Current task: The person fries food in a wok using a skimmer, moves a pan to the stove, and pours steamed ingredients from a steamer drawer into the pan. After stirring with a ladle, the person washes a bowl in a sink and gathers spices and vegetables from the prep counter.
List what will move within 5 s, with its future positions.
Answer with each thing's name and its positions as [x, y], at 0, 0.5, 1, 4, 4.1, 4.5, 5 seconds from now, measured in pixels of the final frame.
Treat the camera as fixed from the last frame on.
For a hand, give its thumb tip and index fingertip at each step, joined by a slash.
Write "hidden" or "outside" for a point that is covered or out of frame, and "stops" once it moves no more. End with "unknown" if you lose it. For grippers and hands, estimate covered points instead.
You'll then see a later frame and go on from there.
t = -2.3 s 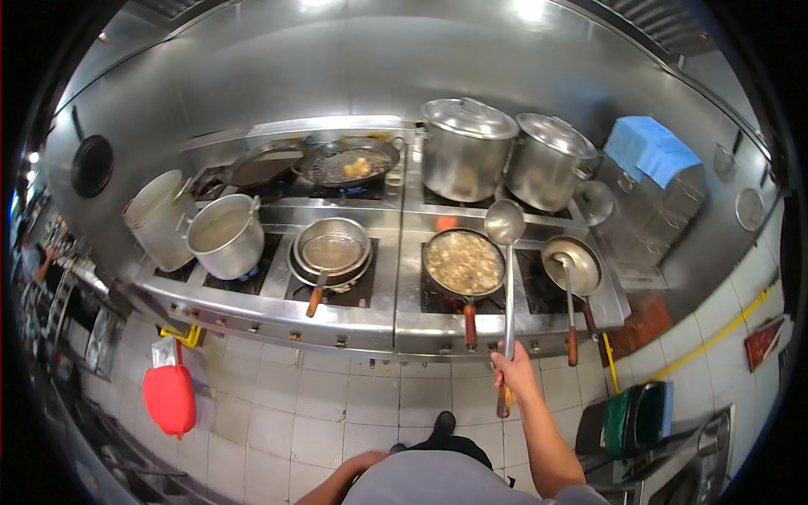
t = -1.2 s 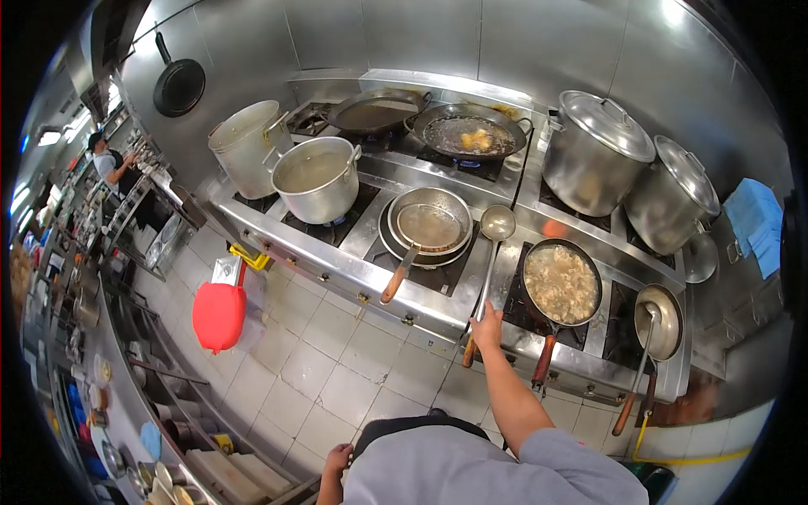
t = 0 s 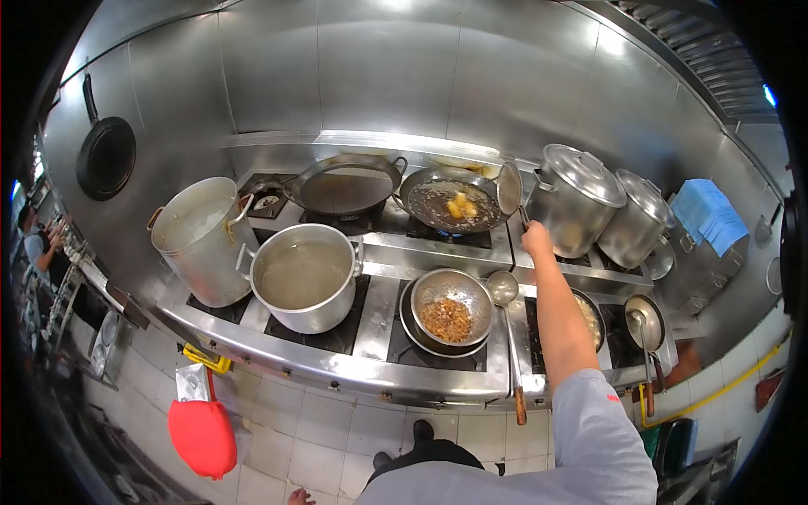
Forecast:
mesh skimmer with wooden handle: [511, 193] [488, 198] [465, 203] hidden [451, 180] [472, 273] [455, 312]
golden fried food pieces: [461, 206] [450, 208] [438, 211] [467, 208] stops

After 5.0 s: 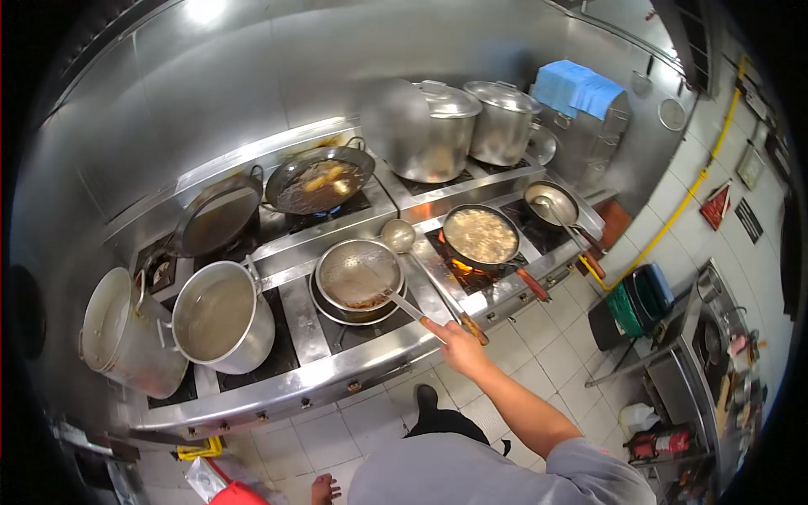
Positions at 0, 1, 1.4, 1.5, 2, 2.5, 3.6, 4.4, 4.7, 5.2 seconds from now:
left hand: [328, 473]/[329, 474] [354, 469]/[355, 469] [391, 454]/[388, 453] [413, 446]/[409, 447] [523, 423]/[514, 422] [560, 408]/[551, 407] [634, 420]/[630, 427] [635, 462]/[634, 464] [628, 473]/[627, 477] [628, 484]/[626, 489]
right hand: [449, 342]/[429, 320] [450, 356]/[439, 356] [545, 422]/[547, 419] [558, 438]/[559, 436] [596, 468]/[590, 472] [613, 473]/[606, 475] [642, 453]/[638, 456] [645, 482]/[643, 485] outside outside

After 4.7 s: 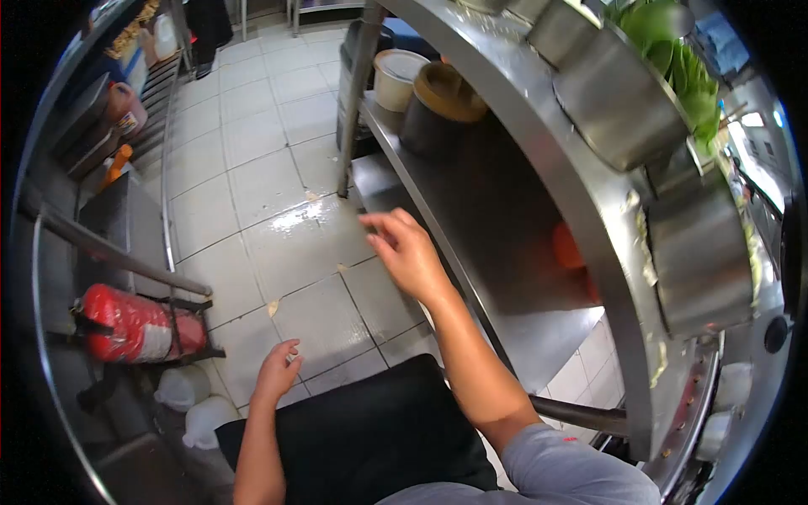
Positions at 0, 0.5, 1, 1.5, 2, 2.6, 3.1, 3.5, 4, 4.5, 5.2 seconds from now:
left hand: [301, 358]/[297, 340] [329, 341]/[327, 320] [342, 334]/[341, 314] [350, 338]/[352, 313] [338, 303]/[338, 282] [351, 301]/[353, 277] [331, 300]/[333, 279] [321, 296]/[321, 276] [340, 301]/[340, 276] [339, 304]/[341, 280] [313, 213]/[351, 200]
right hand: [373, 237]/[367, 222] [449, 191]/[459, 174] [537, 174]/[549, 166] unknown

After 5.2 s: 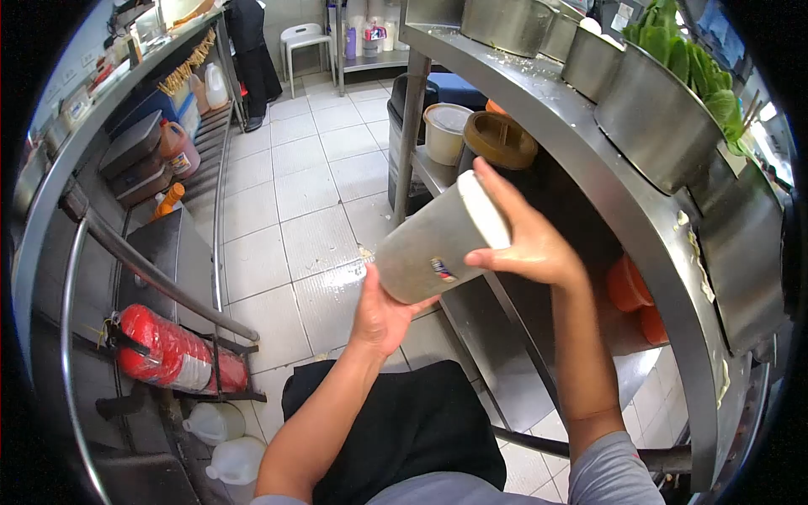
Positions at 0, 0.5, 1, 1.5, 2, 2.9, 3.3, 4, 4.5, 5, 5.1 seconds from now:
translucent plastic spice container: [436, 244] [401, 261] [294, 259] hidden hidden hidden hidden hidden hidden hidden hidden
white round container lid: [485, 210] [443, 227] [315, 250] hidden hidden hidden hidden hidden hidden hidden hidden
left hand: [372, 258]/[409, 249] [341, 256]/[356, 236] [297, 250]/[345, 243] unknown
right hand: [472, 265]/[482, 164] [423, 253]/[437, 184] [297, 268]/[235, 166] unknown

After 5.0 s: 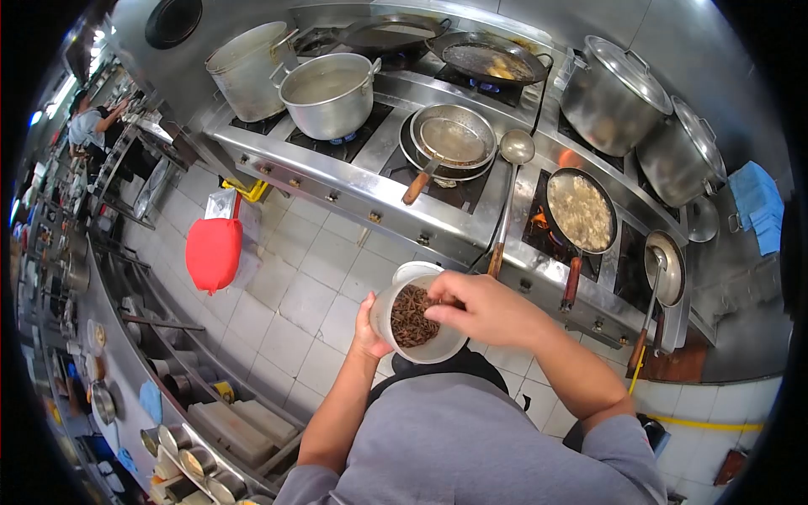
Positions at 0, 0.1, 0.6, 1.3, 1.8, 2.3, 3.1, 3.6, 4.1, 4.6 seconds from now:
translucent plastic spice container: [418, 318] [419, 313] [419, 309] [432, 300] [442, 294] [419, 298] [390, 332] [300, 350] [298, 399] [366, 465]
white round container lid: [417, 269] [416, 265] [429, 267] [438, 261] [444, 257] [423, 268] [385, 287] [292, 336] [300, 358] [353, 437]
right hand: [443, 313]/[443, 303] [451, 293]/[442, 284] [440, 302]/[442, 296] [455, 303]/[457, 299] [468, 268]/[463, 276] [609, 182]/[603, 177] [401, 277]/[382, 296] [327, 369]/[272, 330] [300, 379]/[286, 351] [379, 459]/[313, 448]

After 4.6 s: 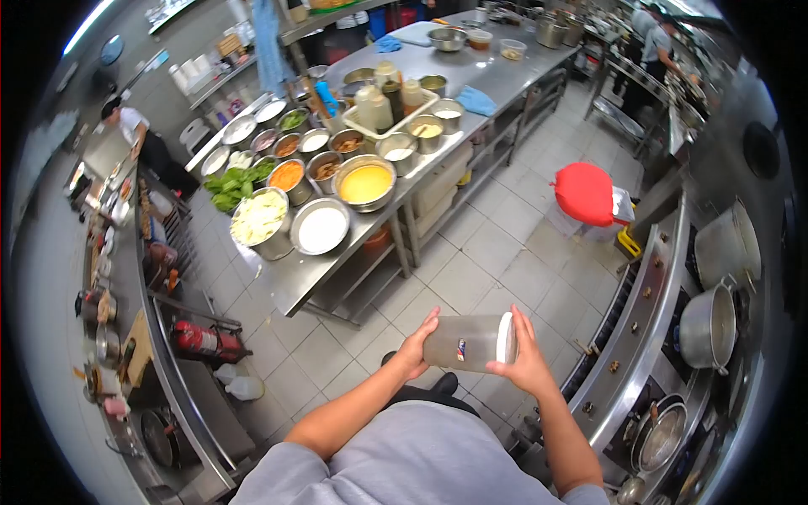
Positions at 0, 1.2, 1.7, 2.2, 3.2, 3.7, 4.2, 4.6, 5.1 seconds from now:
pinch of brown fried bits: hidden hidden hidden hidden [288, 148] [288, 142] [288, 139] [273, 130] [382, 304]
left hand: [435, 317]/[443, 311] [268, 426]/[269, 426] unknown
right hand: [488, 364]/[514, 304] [320, 282]/[325, 264] unknown

